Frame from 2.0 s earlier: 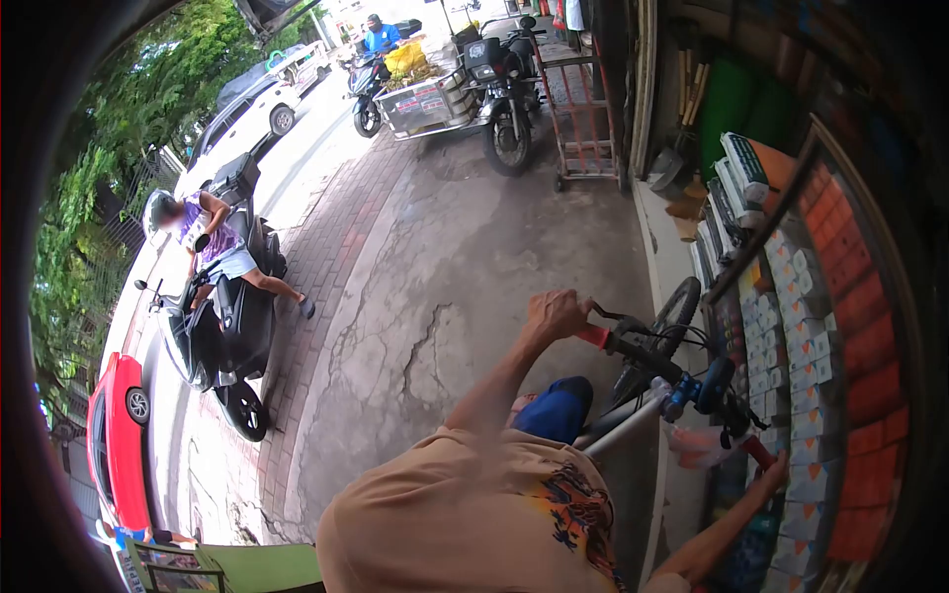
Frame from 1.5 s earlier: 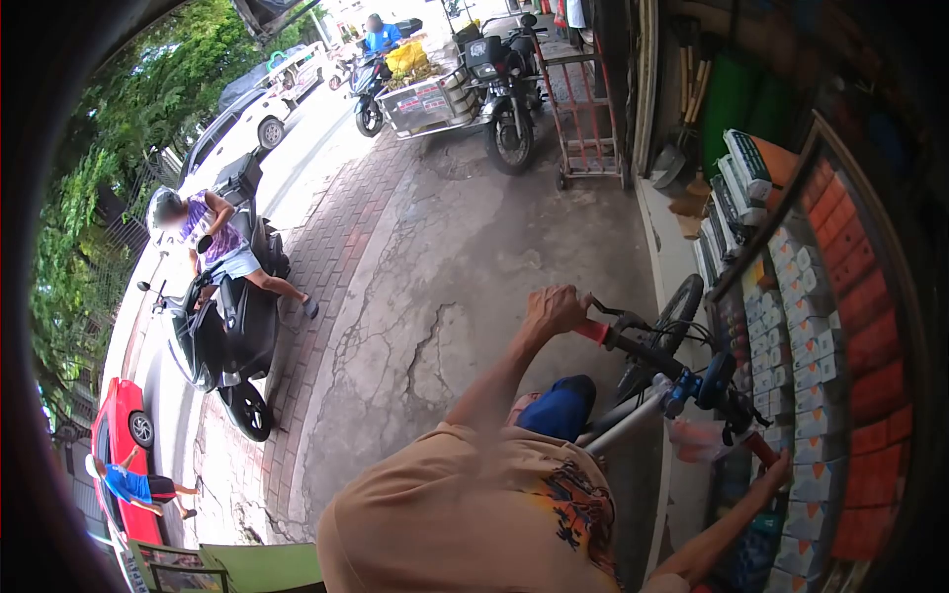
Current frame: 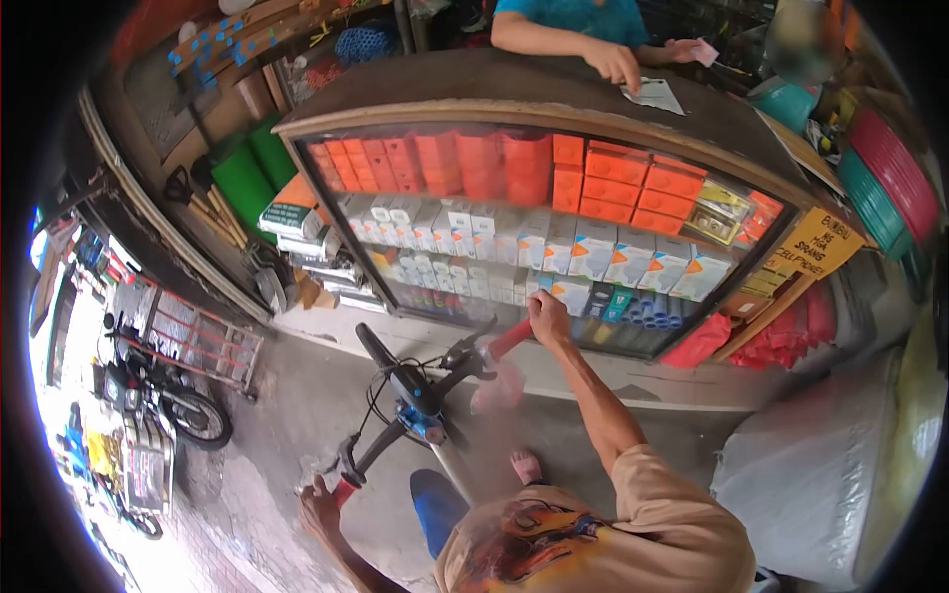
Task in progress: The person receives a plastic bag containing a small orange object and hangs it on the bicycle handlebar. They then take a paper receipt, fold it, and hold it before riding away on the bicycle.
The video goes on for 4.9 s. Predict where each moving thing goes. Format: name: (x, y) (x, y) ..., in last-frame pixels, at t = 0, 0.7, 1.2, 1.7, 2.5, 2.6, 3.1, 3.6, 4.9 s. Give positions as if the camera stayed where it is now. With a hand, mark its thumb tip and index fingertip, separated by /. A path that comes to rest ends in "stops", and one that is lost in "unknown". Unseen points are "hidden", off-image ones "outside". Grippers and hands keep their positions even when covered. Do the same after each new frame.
white paper receipt: (654, 95) (654, 95) (651, 84) (407, 341) (460, 405) (460, 404) (444, 414) (434, 416) (446, 421)
left hand: (317, 477)/(316, 490) (315, 476)/(313, 489) (312, 482)/(311, 492) (302, 478)/(293, 477) (441, 423)/(424, 395) (444, 427)/(427, 402) (430, 433)/(412, 408) (411, 436)/(380, 408) (423, 445)/(413, 435)
right hand: (532, 297)/(533, 297) (632, 116)/(635, 109) (634, 104)/(633, 96) (443, 358)/(408, 353) (473, 314)/(470, 327) (479, 317)/(464, 322) (487, 400)/(479, 362) (477, 414)/(479, 362) (479, 412)/(477, 364)

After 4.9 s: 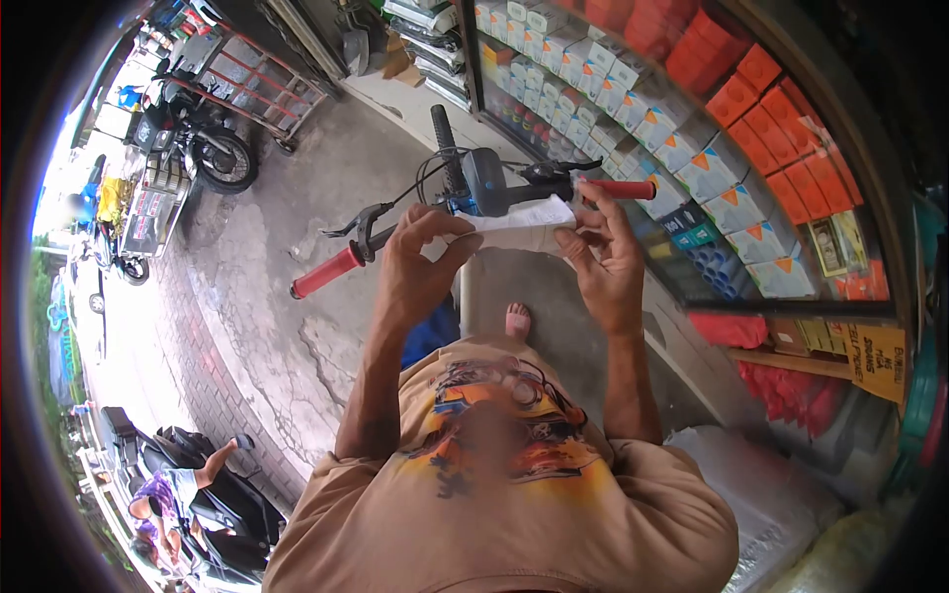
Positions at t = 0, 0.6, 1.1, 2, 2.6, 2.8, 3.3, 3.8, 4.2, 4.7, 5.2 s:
white paper receipt: (516, 227) (502, 247) (510, 318) (521, 292) (520, 301) (522, 298) (516, 260) (282, 214) (263, 277) (264, 258) (287, 241)
left hand: (468, 244)/(462, 226) (470, 262)/(475, 257) (473, 301)/(492, 296) (521, 301)/(524, 279) (505, 296)/(515, 287) (502, 298)/(520, 287) (501, 292)/(521, 258) (301, 230)/(268, 185) (265, 282)/(240, 260) (269, 243)/(263, 246) (290, 240)/(281, 233)
right hand: (558, 238)/(587, 184) (508, 263)/(504, 245) (536, 300)/(524, 297) (537, 297)/(534, 291) (543, 295)/(534, 288) (551, 285)/(537, 287) (521, 285)/(509, 267) (778, 419)/(689, 418) unknown

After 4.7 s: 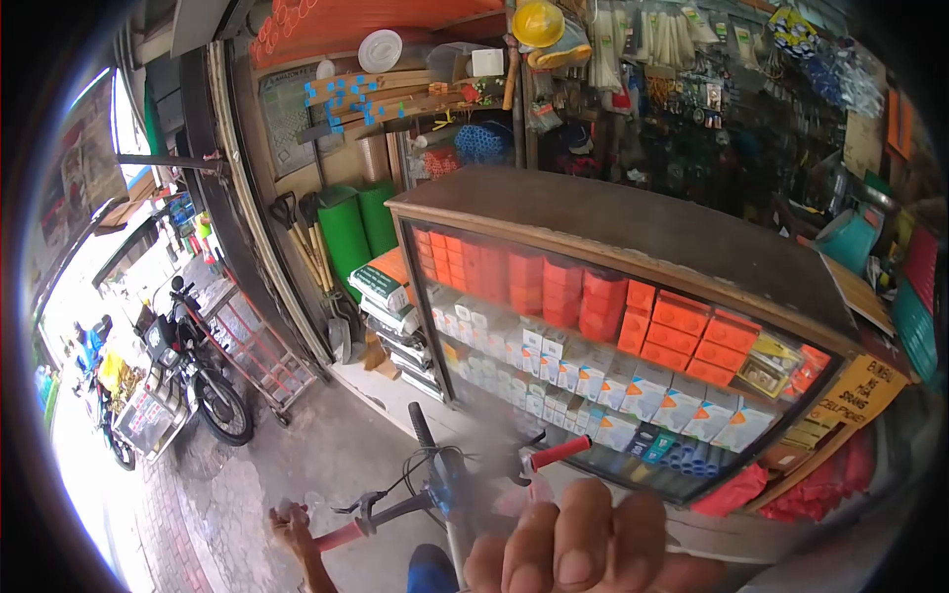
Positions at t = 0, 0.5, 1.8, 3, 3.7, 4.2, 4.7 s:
white paper receipt: (285, 513) (304, 505) (307, 505) hidden hidden hidden hidden
left hand: (290, 503)/(283, 504) (307, 505)/(299, 498) (306, 499)/(305, 502) (323, 510)/(311, 500) (328, 510)/(317, 499) (311, 509)/(299, 498) (290, 505)/(275, 493)
right hand: (720, 562)/outside outside (519, 384)/(521, 379) (548, 426)/(558, 427) (548, 430)/(559, 432) (546, 429)/(554, 427) (525, 436)/(537, 433)

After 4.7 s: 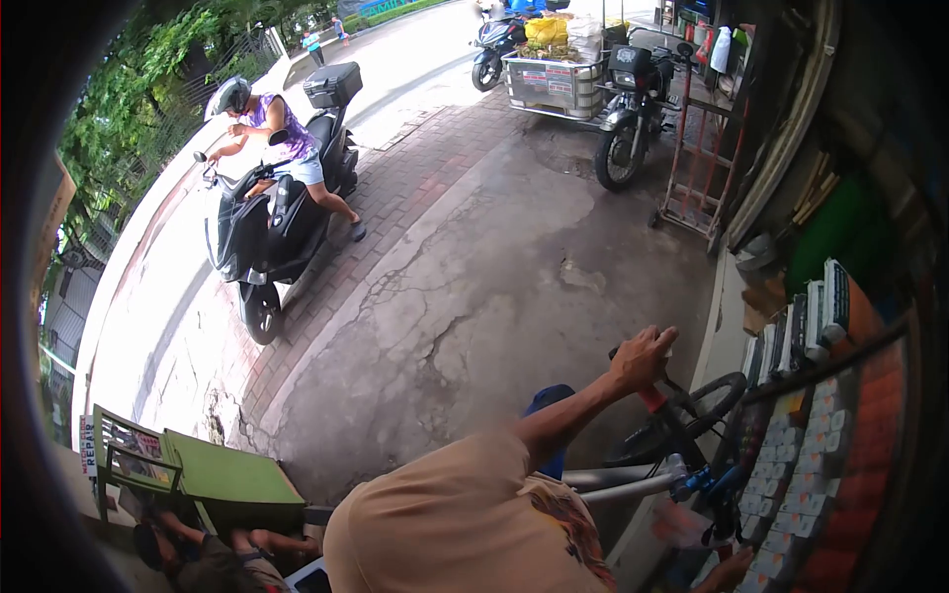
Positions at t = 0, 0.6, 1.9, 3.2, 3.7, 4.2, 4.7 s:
bicycle with red grips: (679, 471) (679, 471) (679, 471) (675, 430) (685, 331) (663, 238) (600, 162)
small plastic bag with orange object: (679, 523) (679, 523) (679, 523) hidden hidden hidden (642, 166)
left hand: (665, 355)/(672, 334) (669, 371)/(674, 347) (676, 384)/(683, 368) (589, 400)/(587, 385) (606, 326)/(599, 316) (614, 240)/(606, 237) (550, 162)/(542, 156)

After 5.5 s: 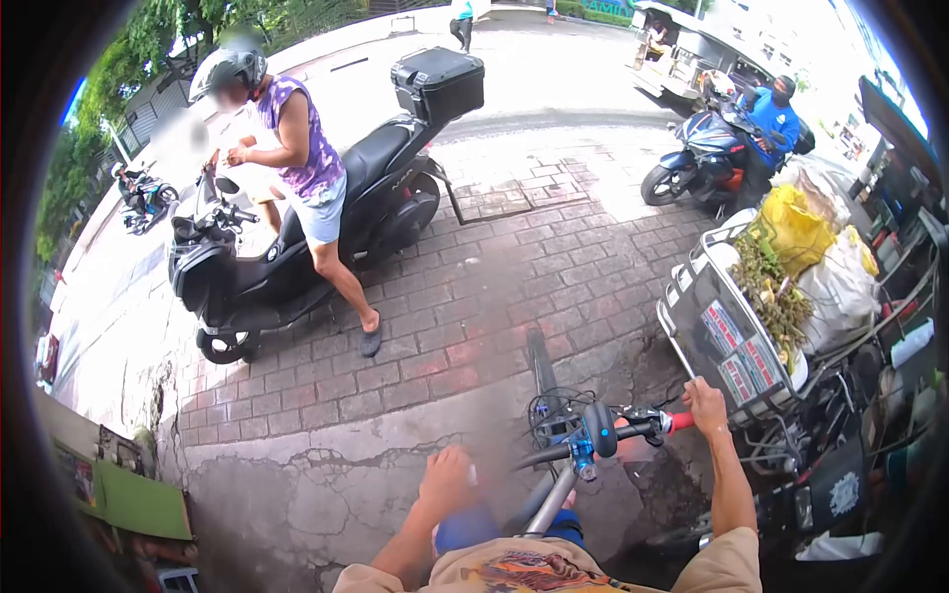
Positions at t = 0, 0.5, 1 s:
bicycle with red grips: (575, 452) (567, 216) (568, 131)
white paper receipt: (472, 474) (502, 191) (523, 117)
left hand: (472, 481)/(466, 458) (499, 196)/(499, 184) (526, 121)/(523, 112)
right hand: (691, 386)/(694, 390) (642, 202)/(643, 207) (620, 117)/(623, 121)

